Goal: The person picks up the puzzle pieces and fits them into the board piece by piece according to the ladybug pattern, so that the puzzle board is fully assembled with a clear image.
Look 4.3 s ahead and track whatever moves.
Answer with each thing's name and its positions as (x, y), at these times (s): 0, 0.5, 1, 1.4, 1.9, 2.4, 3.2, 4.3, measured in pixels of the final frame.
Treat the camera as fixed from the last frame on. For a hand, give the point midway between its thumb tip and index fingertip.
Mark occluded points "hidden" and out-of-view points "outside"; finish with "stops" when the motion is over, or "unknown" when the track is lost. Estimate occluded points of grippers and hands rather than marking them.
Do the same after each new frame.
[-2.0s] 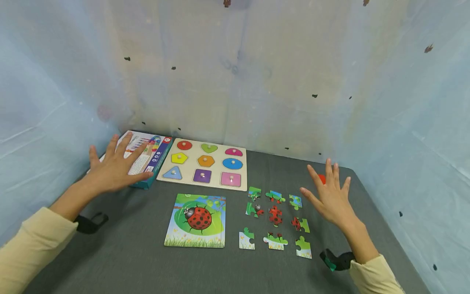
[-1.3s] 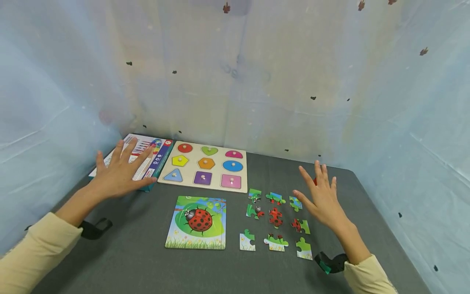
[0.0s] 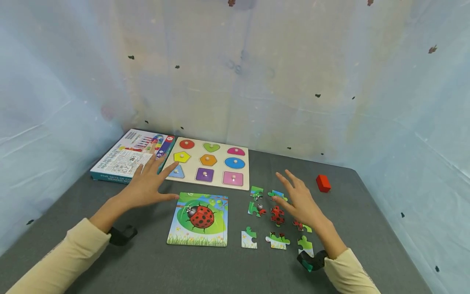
green corner jigsaw piece: (256, 192) (256, 192) (256, 192) (255, 191) (255, 192) (252, 190) (205, 196) (188, 197)
left hand: (174, 180) (180, 205) (176, 218) unknown
right hand: (272, 187) (259, 191) (253, 197) (252, 195) (251, 193) (247, 192) (200, 198) (186, 203)

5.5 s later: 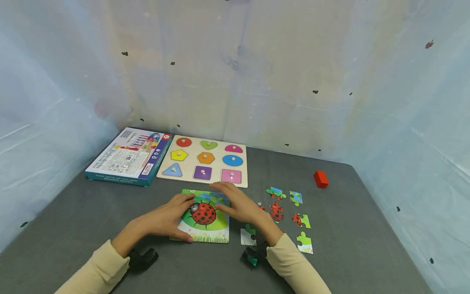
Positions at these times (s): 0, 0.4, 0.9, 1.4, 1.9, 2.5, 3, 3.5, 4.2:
blue and green edge jigsaw piece with red tab: (275, 193) (275, 193) (275, 193) (276, 193) (276, 193) (247, 189) (217, 188) (204, 197) (203, 197)
right hand: (210, 197) (248, 190) (269, 189) (273, 195) (273, 195) (245, 192) (214, 192) (201, 200) (200, 205)

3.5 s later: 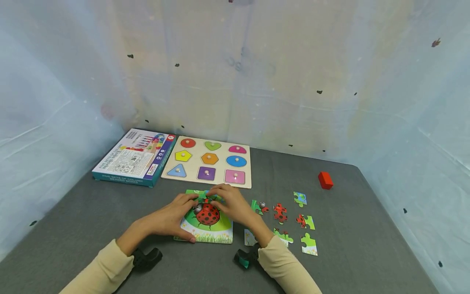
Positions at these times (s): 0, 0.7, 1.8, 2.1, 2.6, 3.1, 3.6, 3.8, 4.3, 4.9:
left hand: (195, 221) (195, 224) (203, 220) (208, 222) (205, 226) stops
right hand: (205, 201) (204, 205) (202, 213) (203, 211) (206, 210) (240, 201) (279, 198) (286, 198) (296, 197) (297, 199)

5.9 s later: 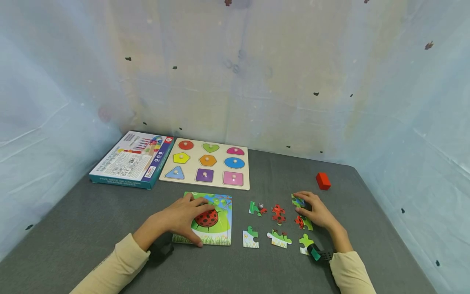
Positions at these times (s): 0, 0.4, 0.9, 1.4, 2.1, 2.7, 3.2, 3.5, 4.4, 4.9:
blue leafy corner jigsaw piece: (298, 201) (298, 201) (282, 198) (251, 199) (229, 203) (226, 205) stops
right hand: (293, 203) (293, 203) (277, 200) (245, 202) (223, 207) (219, 209) (219, 211) (219, 211) (218, 208) (218, 207)

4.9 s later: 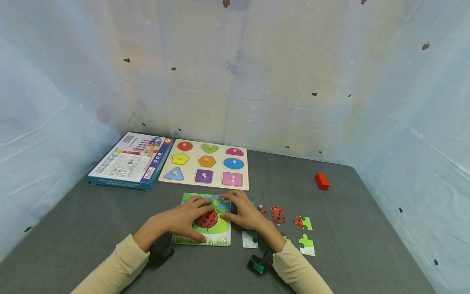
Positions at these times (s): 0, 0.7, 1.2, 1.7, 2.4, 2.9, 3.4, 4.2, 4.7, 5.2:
left hand: (208, 225) (209, 226) (209, 226) (208, 226) (200, 226) (190, 225) (183, 222) stops
right hand: (217, 208) (214, 210) (214, 212) (212, 217) (212, 219) (212, 219) (213, 218) (216, 216) (227, 210) (242, 209)

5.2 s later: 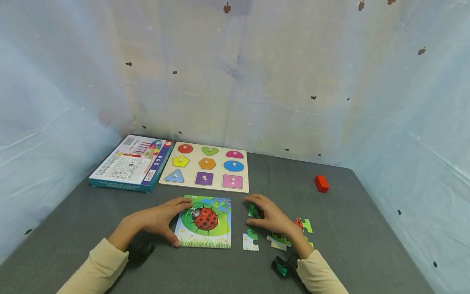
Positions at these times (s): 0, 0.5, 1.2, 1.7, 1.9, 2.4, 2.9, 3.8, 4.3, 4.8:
green jigsaw piece with ladybug head: (256, 212) (256, 211) (256, 211) (239, 208) (225, 210) (198, 215) (189, 219) stops
right hand: (243, 211) (249, 213) (251, 212) (234, 210) (221, 212) (195, 217) (185, 222) (187, 221) stops

